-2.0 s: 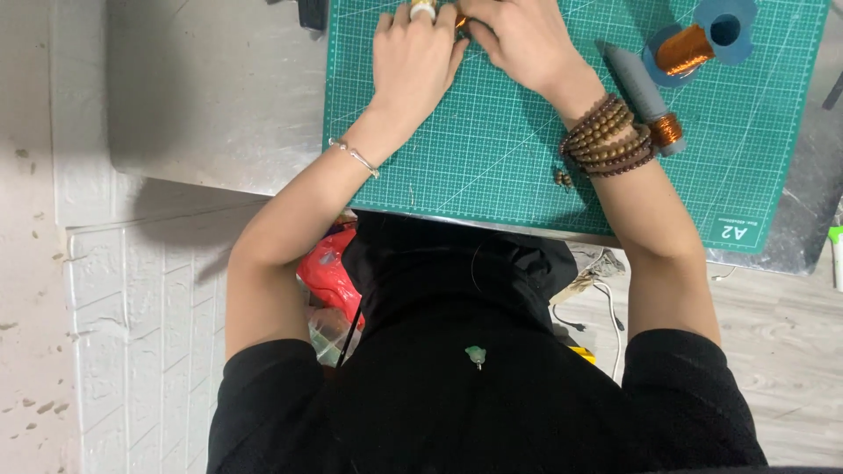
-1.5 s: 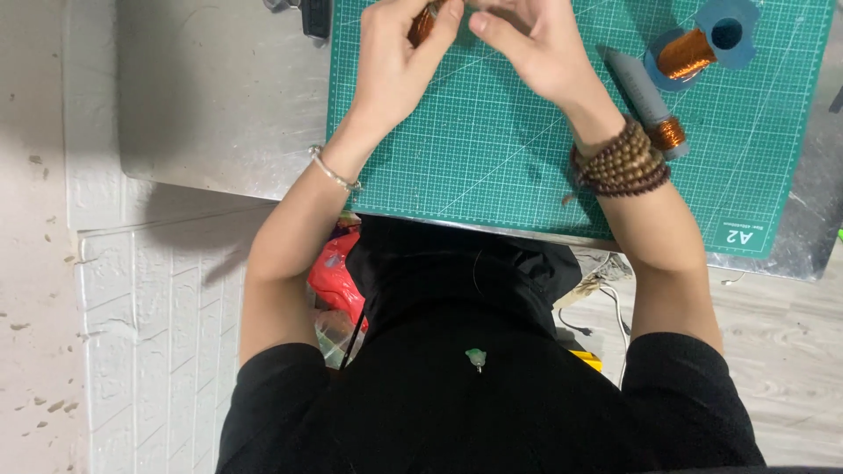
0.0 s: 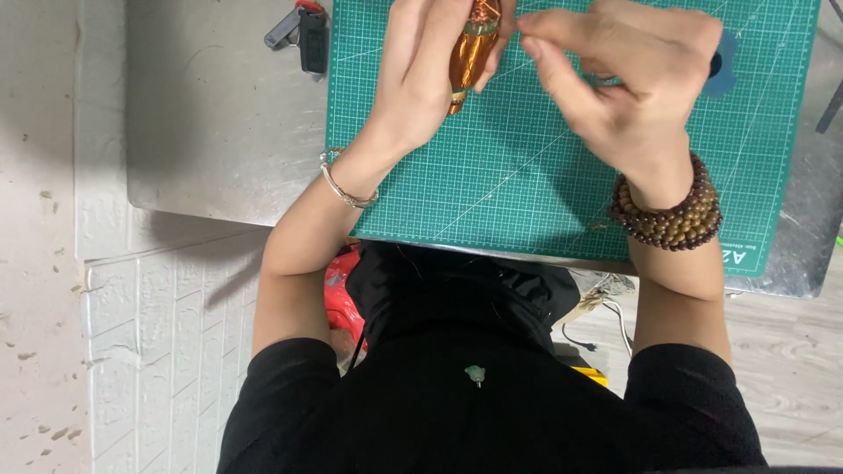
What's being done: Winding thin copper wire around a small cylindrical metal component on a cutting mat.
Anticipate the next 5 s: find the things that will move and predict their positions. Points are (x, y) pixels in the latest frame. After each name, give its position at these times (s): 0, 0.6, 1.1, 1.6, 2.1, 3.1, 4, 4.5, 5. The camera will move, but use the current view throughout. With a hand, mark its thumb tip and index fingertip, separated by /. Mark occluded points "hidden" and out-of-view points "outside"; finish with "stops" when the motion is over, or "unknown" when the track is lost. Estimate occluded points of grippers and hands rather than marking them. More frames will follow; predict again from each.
copper-wrapped cylindrical metal component: (473, 50) outside outside outside outside outside outside outside outside
left hand: outside/(498, 52) outside outside outside outside outside outside outside outside
right hand: (529, 32)/(526, 31) (533, 25)/outside (551, 14)/outside (562, 1)/outside outside outside outside outside outside

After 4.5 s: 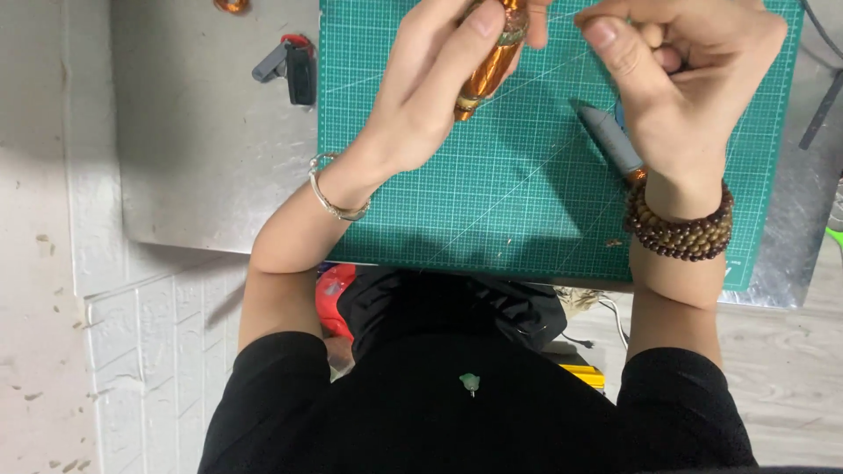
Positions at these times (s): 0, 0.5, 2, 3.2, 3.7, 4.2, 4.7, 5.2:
copper-wrapped cylindrical metal component: (493, 59) (480, 57) outside outside outside (451, 36) (450, 26) (487, 44)
thin copper wire strand: (561, 16) (559, 18) outside (557, 1) (583, 2) outside outside (546, 19)
left hand: (502, 14)/(534, 27) (477, 20)/outside outside outside outside outside (489, 8)/(504, 3) (529, 30)/(535, 7)
right hand: (603, 34)/(586, 39) (627, 29)/(619, 28) outside (651, 16)/(633, 19) (651, 14)/(640, 24) outside/(692, 18) unknown

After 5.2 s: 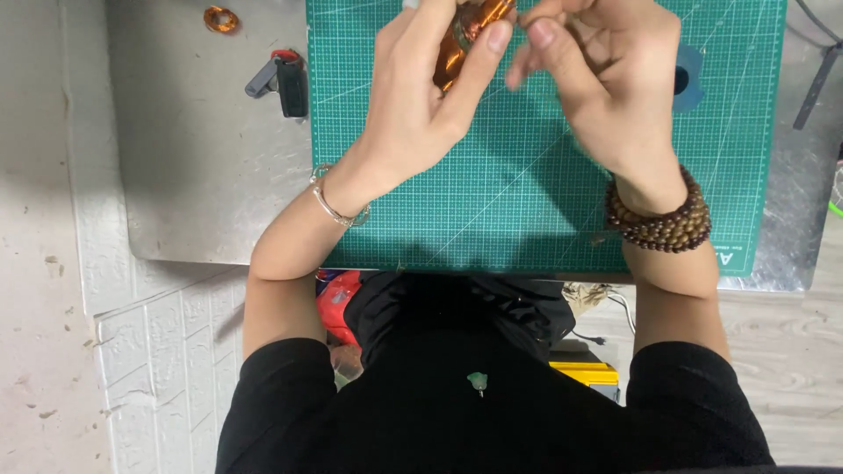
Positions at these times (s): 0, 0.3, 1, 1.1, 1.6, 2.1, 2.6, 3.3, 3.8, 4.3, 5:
copper-wrapped cylindrical metal component: (460, 43) (451, 31) (473, 67) (478, 75) (461, 61) (452, 66) (444, 65) (431, 38) (426, 40) (417, 60) (469, 33)
thin copper wire strand: (516, 16) (514, 35) (534, 18) (545, 21) (557, 10) (543, 16) (555, 4) (563, 1) (540, 0) (531, 2) hidden
left hand: (498, 27)/(503, 5) (495, 18)/(500, 13) (479, 40)/outside (477, 45)/outside (449, 23)/outside (446, 13)/(508, 7) (453, 6)/(484, 8) (466, 30)/outside (451, 38)/outside (402, 6)/outside (492, 39)/outside
right hand: (537, 24)/(525, 30) (535, 29)/(523, 41) (584, 16)/(574, 31) (597, 19)/(584, 31) (615, 14)/(597, 26) (624, 11)/(604, 23) outside/(618, 27) outside/(651, 6) outside outside (513, 60)/outside

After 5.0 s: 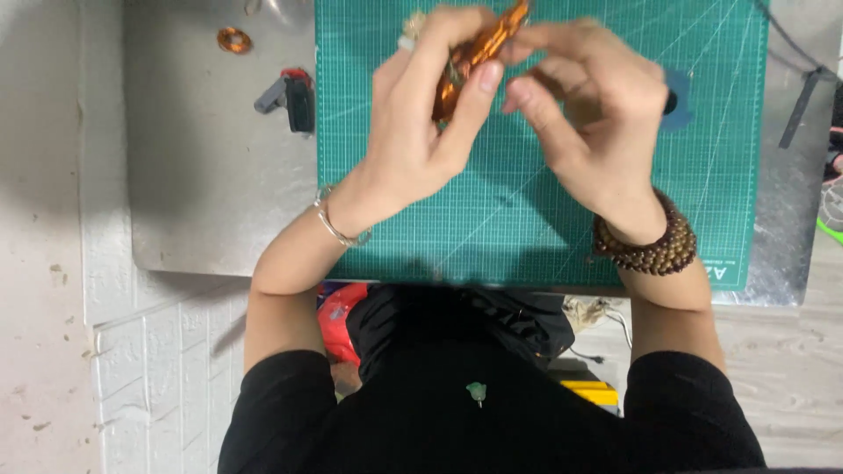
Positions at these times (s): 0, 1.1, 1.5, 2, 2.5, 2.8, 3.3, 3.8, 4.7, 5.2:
copper-wrapped cylindrical metal component: (470, 62) (460, 89) (442, 73) (447, 84) (449, 70) (443, 62) (438, 86) (428, 85) (417, 78) (428, 87)
thin copper wire strand: hidden (506, 55) (492, 57) (523, 62) (532, 51) (533, 53) (539, 62) (545, 56) hidden hidden
left hand: (491, 68)/(506, 30) (467, 40)/(507, 35) (465, 73)/(479, 32) (494, 92)/(484, 11) (481, 85)/(489, 2) (478, 72)/(486, 26) (487, 99)/(467, 28) (474, 101)/(462, 12) (449, 68)/(451, 36) (446, 76)/(432, 52)
right hand: (510, 86)/(515, 33) (524, 52)/(524, 60) (509, 48)/(513, 61) (561, 54)/(559, 64) (594, 49)/(587, 58) (595, 52)/(591, 59) (617, 48)/(609, 56) (635, 38)/(625, 47) (465, 71)/(462, 63) (498, 45)/(505, 58)

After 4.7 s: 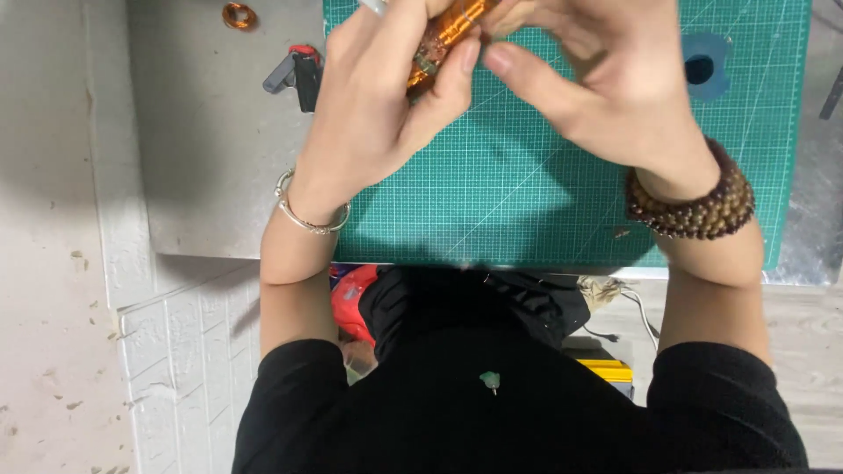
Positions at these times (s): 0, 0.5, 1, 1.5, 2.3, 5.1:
copper-wrapped cylindrical metal component: (432, 55) (443, 66) (432, 104) (351, 107) (290, 100) (163, 27)
thin copper wire strand: hidden hidden hidden (539, 69) (516, 54) hidden
left hand: (466, 43)/(468, 8) (462, 53)/(448, 26) (454, 96)/(433, 73) (385, 95)/(360, 76) (326, 67)/(314, 58) outside
right hand: (483, 47)/(480, 37) (517, 17)/(525, 31) outside outside/(751, 19) (814, 40)/(808, 64) unknown

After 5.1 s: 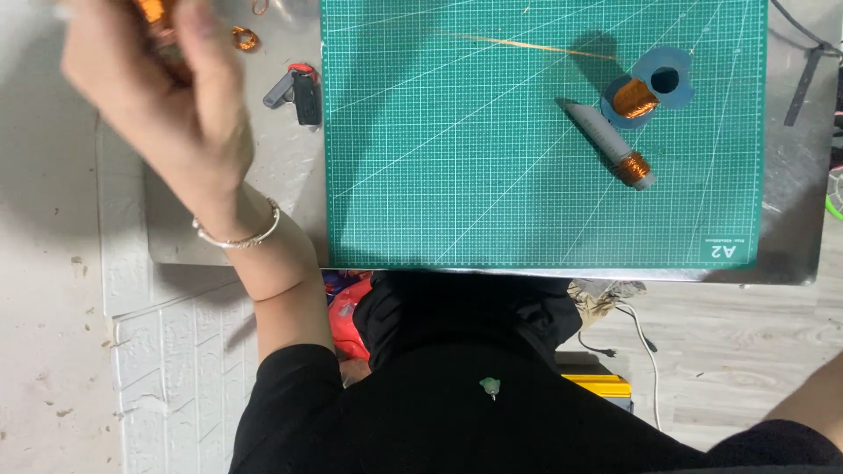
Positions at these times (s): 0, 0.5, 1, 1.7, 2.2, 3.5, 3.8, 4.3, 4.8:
copper-wrapped cylindrical metal component: (161, 29) (395, 60) (386, 57) (403, 36) (421, 89) (419, 99) (417, 99) (413, 99) (411, 86)
thin copper wire strand: hidden hidden hidden (449, 36) (451, 85) (480, 88) (499, 78) (503, 72) (509, 63)
left hand: outside/(191, 4) (420, 45)/(414, 18) (416, 41)/(418, 13) (431, 39)/(442, 16) (444, 90)/(436, 66) (456, 98)/(437, 100) (454, 99)/(432, 99) (452, 97)/(427, 92) (446, 83)/(430, 82)

